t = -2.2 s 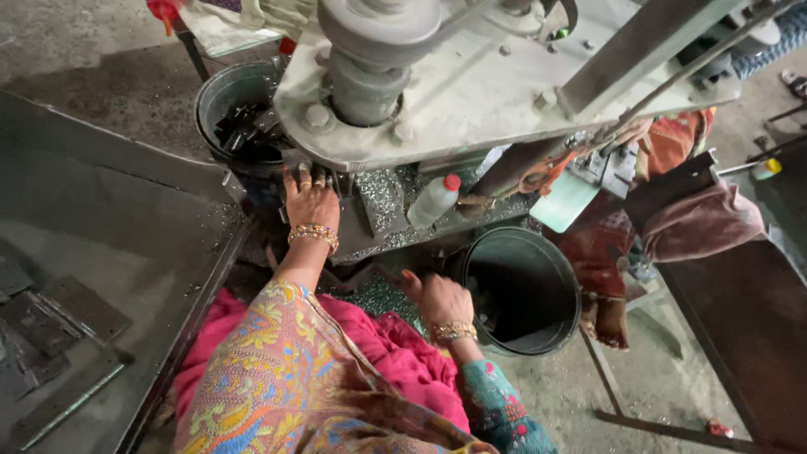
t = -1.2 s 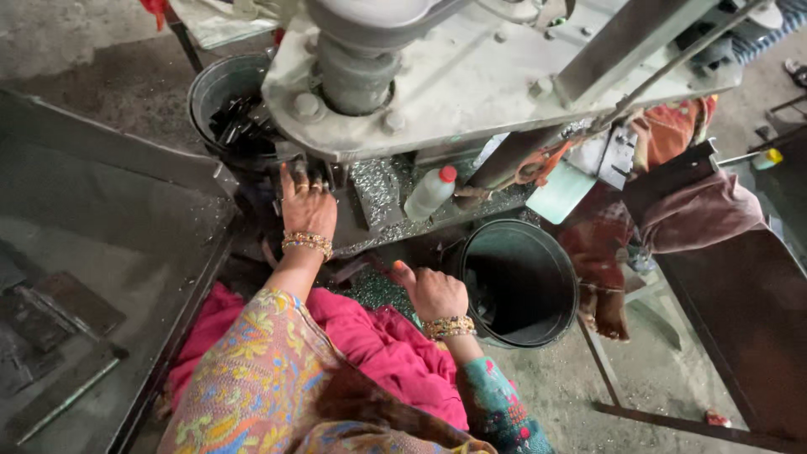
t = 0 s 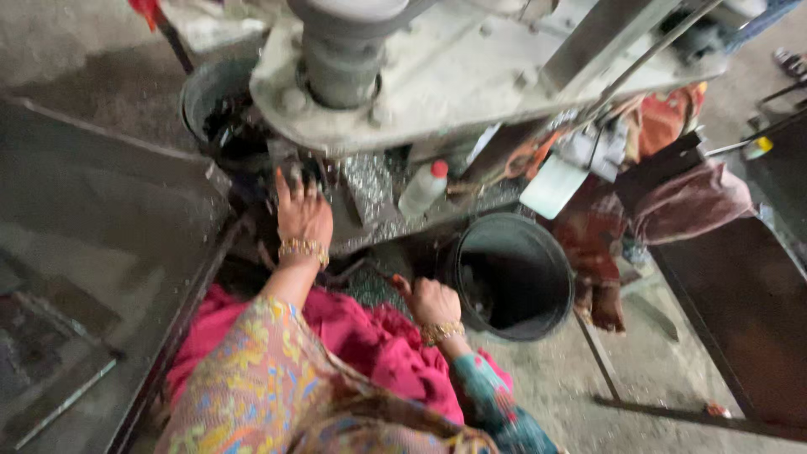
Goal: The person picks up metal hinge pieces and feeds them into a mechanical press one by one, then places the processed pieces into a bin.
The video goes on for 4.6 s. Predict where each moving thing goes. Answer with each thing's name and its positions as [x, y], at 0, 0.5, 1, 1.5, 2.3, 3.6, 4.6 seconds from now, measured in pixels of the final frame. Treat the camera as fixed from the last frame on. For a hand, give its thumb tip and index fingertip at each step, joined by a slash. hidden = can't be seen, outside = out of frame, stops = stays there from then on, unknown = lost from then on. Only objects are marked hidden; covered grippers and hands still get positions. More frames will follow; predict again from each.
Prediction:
metal press lever handle: [393, 281] [394, 284] [389, 253] [400, 261] [399, 262] [397, 266] [396, 275]
brownish steel hinge: [33, 330] [33, 330] [33, 330] [33, 330] [153, 277] [266, 230] [324, 210]
brownish steel hinge: [73, 311] [73, 311] [73, 311] [73, 311] [179, 281] [164, 306] [164, 306]
left hand: [322, 201]/[314, 188] [318, 198]/[313, 184] [324, 215]/[318, 185] [166, 305]/[140, 284] [154, 295]/[127, 277] [269, 253]/[269, 232] [337, 234]/[331, 217]
right hand: [399, 279]/[421, 299] [402, 291]/[421, 306] [394, 243]/[412, 248] [419, 244]/[428, 248] [420, 251]/[426, 250] [409, 258]/[417, 260] [405, 290]/[422, 289]

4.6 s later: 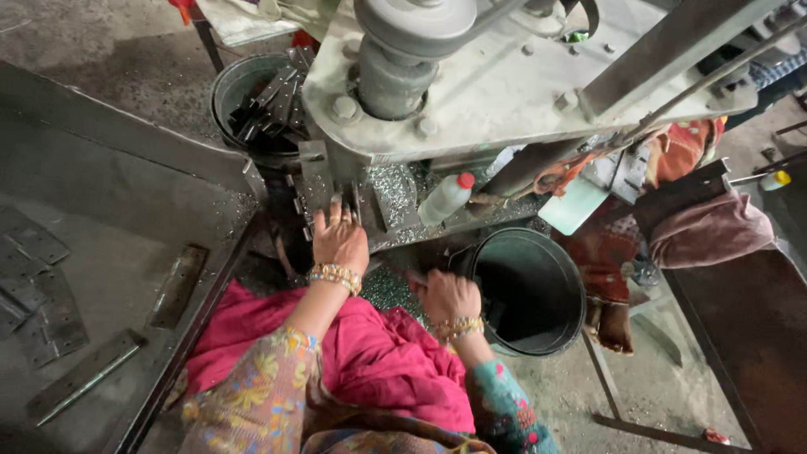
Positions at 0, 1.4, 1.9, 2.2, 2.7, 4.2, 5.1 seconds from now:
brownish steel hinge: [345, 204] [340, 171] [352, 196] [367, 215] [353, 221] [355, 197] [349, 185]
left hand: [356, 229]/[351, 212] [347, 185]/[342, 165] [373, 235]/[352, 204] [375, 233]/[373, 222] [355, 248]/[352, 233] [362, 223]/[356, 219] [356, 208]/[349, 205]
right hand: [418, 289]/[435, 289] [422, 294]/[433, 288] [426, 271]/[430, 275] [426, 270]/[432, 274] [429, 272]/[433, 276] [428, 298]/[436, 296] [424, 283]/[430, 280]

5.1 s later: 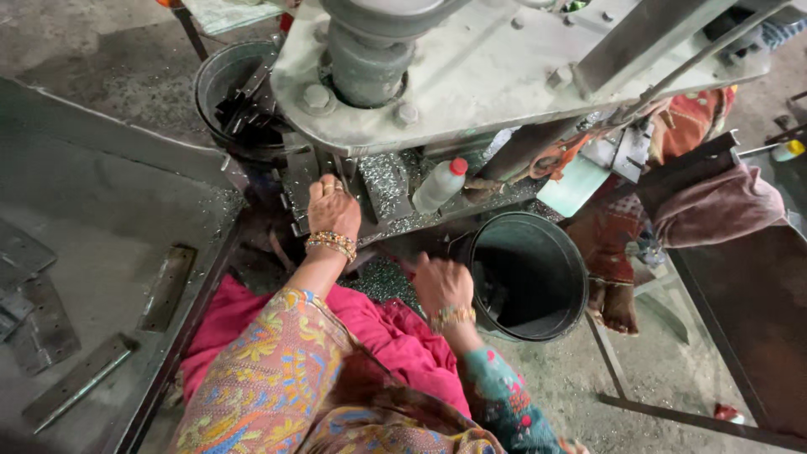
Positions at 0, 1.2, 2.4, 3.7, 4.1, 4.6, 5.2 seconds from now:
metal press lever handle: [405, 265] [399, 256] [408, 260] [439, 264] [439, 264] [406, 255] [404, 263]
brownish steel hinge: [168, 288] [168, 288] [183, 268] [359, 256] [373, 238] [346, 210] [337, 194]
left hand: [346, 202]/[340, 199] [340, 190]/[335, 165] [163, 271]/[159, 264] [351, 281]/[352, 262] [344, 236]/[340, 223] [354, 239]/[351, 233] [350, 217]/[346, 218]
right hand: [419, 275]/[426, 272] [407, 261]/[418, 245] [413, 268]/[429, 252] [369, 299]/[379, 252] [402, 259]/[409, 223] [424, 263]/[428, 257] [420, 273]/[426, 265]

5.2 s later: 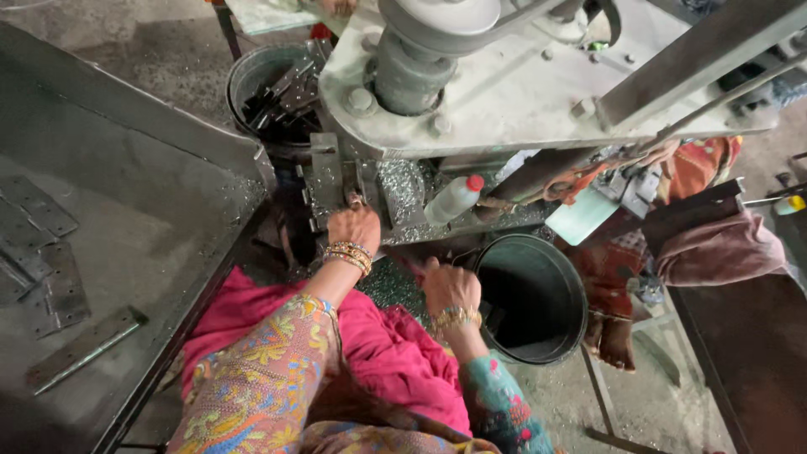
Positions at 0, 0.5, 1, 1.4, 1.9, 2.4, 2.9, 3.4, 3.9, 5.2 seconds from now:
metal press lever handle: [416, 266] [419, 274] [420, 275] [417, 276] [415, 256] [419, 263] [412, 257] [415, 259] [419, 285] [414, 272]
brownish steel hinge: [357, 192] [356, 175] [353, 162] [351, 163] [354, 174] [357, 186] [372, 181] [359, 205] [359, 196] [356, 195]
left hand: [366, 216]/[362, 216] [360, 194]/[356, 189] [354, 184]/[353, 188] [351, 185]/[349, 188] [357, 196]/[354, 196] [357, 210]/[350, 216] [374, 200]/[374, 194] [363, 236]/[361, 223] [364, 221]/[361, 217] [365, 225]/[356, 225]
right hand: [430, 279]/[436, 271] [429, 289]/[440, 287] [431, 291]/[439, 279] [422, 291]/[434, 287] [433, 261]/[436, 265] [428, 280]/[426, 280] [422, 262]/[426, 261] [429, 266]/[434, 268] [427, 296]/[437, 294] [430, 281]/[434, 279]

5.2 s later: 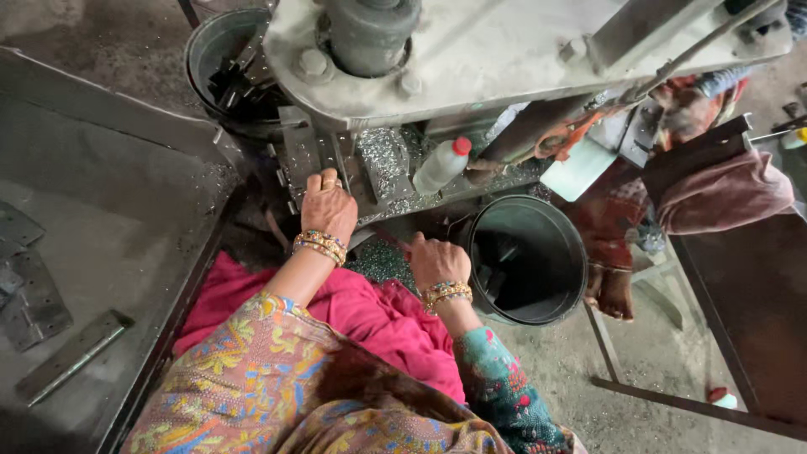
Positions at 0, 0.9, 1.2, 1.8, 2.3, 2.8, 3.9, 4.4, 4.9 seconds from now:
metal press lever handle: [402, 245] [405, 250] [410, 252] [414, 259] [401, 231] [411, 267] [409, 235] [417, 235] [416, 240]
brownish steel hinge: [333, 170] [329, 157] [330, 154] [333, 155] [328, 156] [333, 160] [328, 151] hidden hidden
grey steel hinge: [15, 227] [15, 227] [15, 227] [15, 227] [15, 227] [15, 227] [15, 227] [15, 227] [3, 205]
left hand: [345, 201]/[337, 202] [338, 176]/[334, 175] [339, 177]/[336, 177] [337, 180]/[334, 178] [341, 181]/[338, 172] [345, 179]/[343, 167] [343, 177]/[343, 167] [232, 234]/[211, 206] [52, 234]/outside
right hand: [419, 252]/[423, 250] [411, 258]/[424, 256] [422, 257]/[428, 256] [428, 264]/[431, 260] [419, 233]/[422, 233] [418, 279]/[428, 265] [427, 243]/[430, 242] [424, 248]/[439, 233] [418, 249]/[440, 243]

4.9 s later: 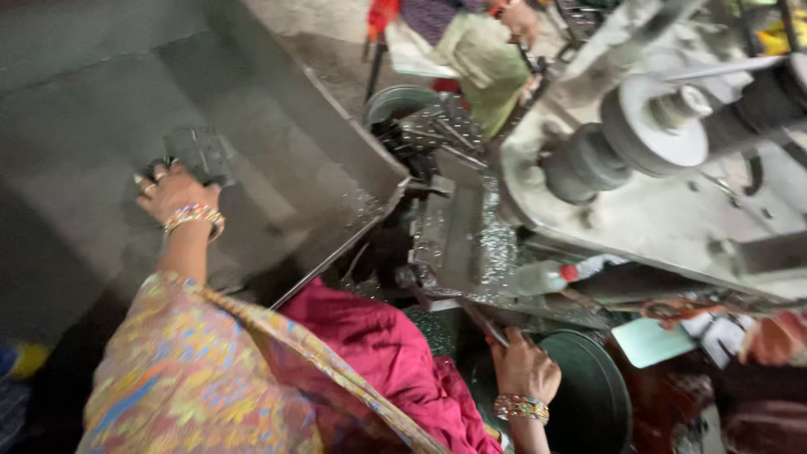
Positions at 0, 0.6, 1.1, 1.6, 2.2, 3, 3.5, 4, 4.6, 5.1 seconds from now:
metal press lever handle: [492, 330] [487, 324] [490, 319] [484, 327] [481, 333] [474, 334] [472, 344] [469, 346] [471, 341] [478, 324]
grey steel hinge: [202, 154] [325, 208] [461, 257] [451, 249] [451, 245] [453, 245] [452, 235] [450, 222] [445, 206] [465, 244]
grey steel hinge: [170, 170] [277, 214] stops
left hand: [217, 189]/[175, 165] [317, 205]/[320, 185] [450, 301]/[464, 288] [449, 278]/[446, 271] [448, 272]/[444, 267] [446, 268]/[440, 265] [449, 259]/[445, 254] [452, 243]/[452, 228] [450, 228]/[453, 212] [468, 280]/[479, 271]
right hand: [491, 339]/[512, 343] [486, 336]/[505, 335] [489, 333]/[506, 335] [486, 336]/[499, 342] [480, 348]/[495, 355] [482, 347]/[490, 352] [479, 358]/[487, 360] [475, 360]/[486, 361] [474, 355]/[487, 357] [487, 338]/[494, 338]

